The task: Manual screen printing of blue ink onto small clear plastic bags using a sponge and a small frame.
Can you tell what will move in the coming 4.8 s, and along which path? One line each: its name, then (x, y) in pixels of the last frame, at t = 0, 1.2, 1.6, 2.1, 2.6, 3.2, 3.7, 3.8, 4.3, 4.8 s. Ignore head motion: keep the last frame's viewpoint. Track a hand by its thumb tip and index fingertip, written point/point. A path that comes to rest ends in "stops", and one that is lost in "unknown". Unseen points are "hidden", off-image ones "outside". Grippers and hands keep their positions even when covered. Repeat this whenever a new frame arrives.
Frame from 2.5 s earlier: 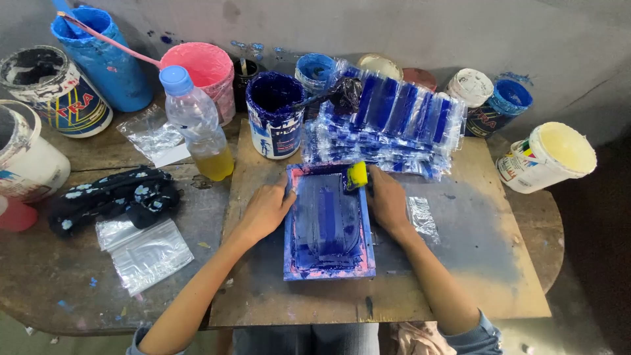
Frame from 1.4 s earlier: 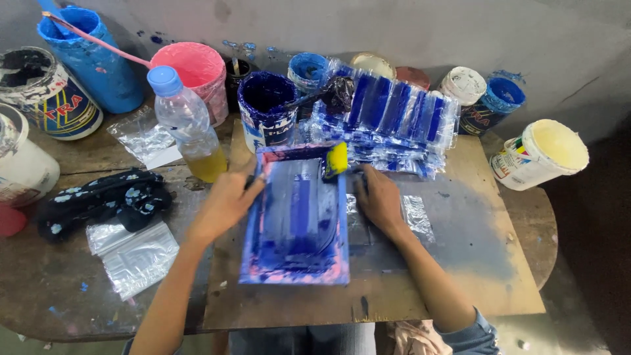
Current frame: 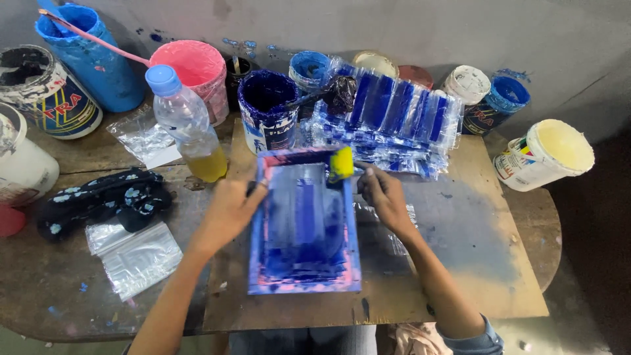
blue ink-stained screen printing frame: (305, 222) (334, 232) (335, 234) stops
yellow sponge squeegee: (341, 165) (341, 165) (341, 165) (341, 165) (341, 165) (343, 186) (333, 191) (332, 193) (316, 225) (314, 273)
left hand: (272, 183)/(264, 201) (295, 198)/(289, 184) (296, 200)/(289, 185) (296, 202)/(289, 186) (302, 204)/(286, 183) (294, 191)/(296, 176) (293, 192)/(295, 179) (294, 192)/(295, 179) (296, 192)/(295, 179) (293, 197)/(293, 176)
right hand: (370, 171)/(354, 174) (367, 172)/(366, 198) (365, 172)/(366, 197) (362, 173)/(363, 197) (361, 177)/(362, 177) (350, 188)/(349, 170) (348, 192)/(346, 188) (347, 195)/(343, 192) (343, 230)/(335, 224) (350, 276)/(331, 262)

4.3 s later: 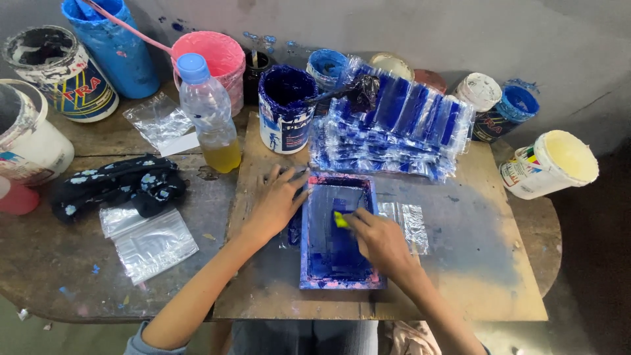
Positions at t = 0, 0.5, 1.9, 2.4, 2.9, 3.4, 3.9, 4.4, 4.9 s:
yellow sponge squeegee: (340, 219) (338, 263) (343, 273) (342, 191) (342, 243) (354, 232) (349, 207) (336, 266) (338, 188)
right hand: (354, 227)/(346, 221) (360, 273)/(342, 258) (366, 273)/(344, 270) (354, 196)/(349, 194) (362, 251)/(350, 250) (365, 240)/(358, 234) (361, 214)/(356, 210) (365, 281)/(340, 261) (349, 190)/(345, 189)

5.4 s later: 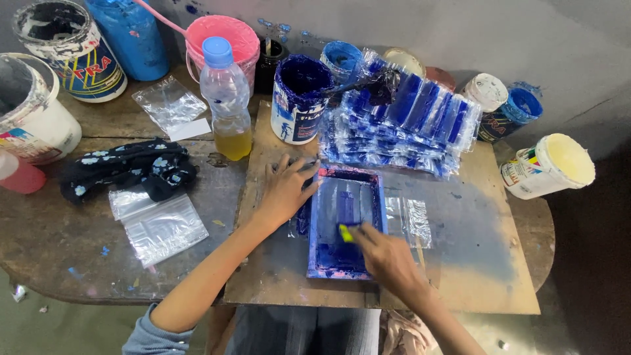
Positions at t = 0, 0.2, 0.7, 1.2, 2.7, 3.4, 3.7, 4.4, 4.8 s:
yellow sponge squeegee: (345, 233) (345, 265) (382, 179) (378, 185) stops
left hand: (319, 180)/(318, 167) (318, 180)/(319, 166) (299, 166)/(296, 160) (295, 182)/(293, 175) (297, 196)/(296, 171) (296, 199)/(297, 170) (297, 199)/(293, 166) stops
right hand: (361, 241)/(351, 238) (366, 272)/(353, 268) (386, 179)/(387, 166) (383, 181)/(385, 171) (381, 209)/(387, 180) (385, 207)/(399, 178) (386, 208)/(393, 179) stops

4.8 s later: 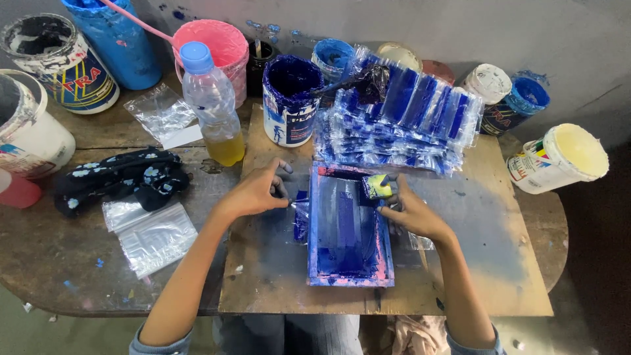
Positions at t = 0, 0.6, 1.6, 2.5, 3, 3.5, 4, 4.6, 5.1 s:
blue ink-stained screen printing frame: (350, 225) (350, 225) (352, 223) (397, 203) (364, 220) (354, 225) stops
yellow sponge squeegee: (377, 187) (377, 187) (378, 187) (427, 168) (393, 179) (380, 185) (379, 185) (377, 186) (373, 182)
clear plastic bag strip with blue stripes: (300, 216) (299, 216) (298, 218) (309, 223) (293, 216) (291, 217) (290, 217) (290, 226) (290, 226)
left hand: (293, 204)/(288, 170) (292, 206)/(285, 169) (292, 204)/(287, 168) (281, 200)/(278, 188) (284, 184)/(279, 170) (298, 182)/(302, 168) (300, 187)/(307, 177) (305, 191)/(314, 174) (314, 208)/(313, 180)
right hand: (383, 209)/(391, 179) (386, 208)/(391, 181) (384, 218)/(393, 187) (428, 192)/(434, 168) (393, 201)/(399, 175) (382, 207)/(392, 183) (378, 207)/(393, 181) (375, 203)/(384, 180) (378, 187)/(378, 174)

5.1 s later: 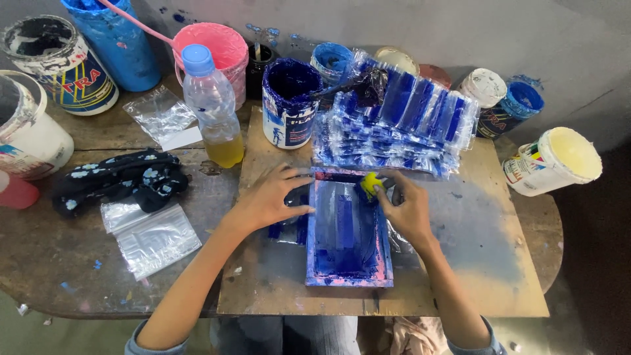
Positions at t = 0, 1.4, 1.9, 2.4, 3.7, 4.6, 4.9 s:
yellow sponge squeegee: (371, 184) (338, 203) (341, 251) (357, 214) (344, 257) (337, 194) (338, 218)
left hand: (313, 210)/(311, 182) (319, 217)/(308, 183) (314, 218)/(310, 186) (316, 216)/(305, 185) (316, 216)/(309, 191) (334, 294)/(315, 229) (333, 293)/(314, 229)
right hand: (376, 189)/(376, 177) (354, 208)/(345, 208) (365, 258)/(345, 245) (366, 218)/(358, 216) (363, 266)/(351, 261) (345, 195)/(342, 195) (353, 220)/(346, 222)

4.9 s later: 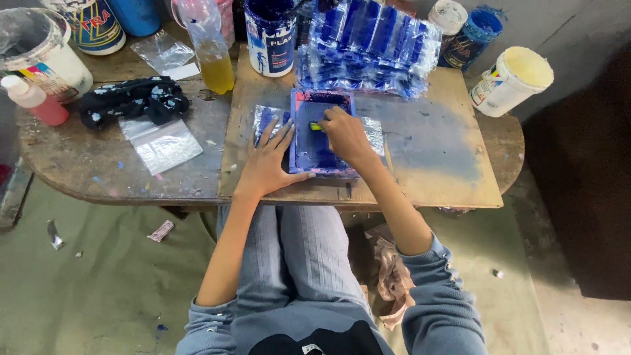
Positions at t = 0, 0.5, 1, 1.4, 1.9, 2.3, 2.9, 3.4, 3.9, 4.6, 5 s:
yellow sponge squeegee: (317, 126) (322, 155) (332, 148) (332, 155) (328, 135) (328, 112) (344, 92) (346, 104) stops
left hand: (312, 178)/(294, 130) (312, 180)/(294, 130) (313, 181)/(295, 130) (314, 177)/(295, 129) (312, 176)/(296, 130) (313, 173)/(295, 128) (278, 103)/(273, 94) (276, 109)/(266, 108) (279, 106)/(271, 88) stops
right hand: (329, 127)/(324, 129) (339, 153)/(332, 155) (338, 146)/(334, 142) (333, 156)/(335, 149) (329, 133)/(332, 126) (329, 110)/(333, 104) (343, 89)/(351, 86) (343, 98)/(351, 93) (344, 109)/(349, 84) (348, 126)/(353, 94) (347, 120)/(348, 94)

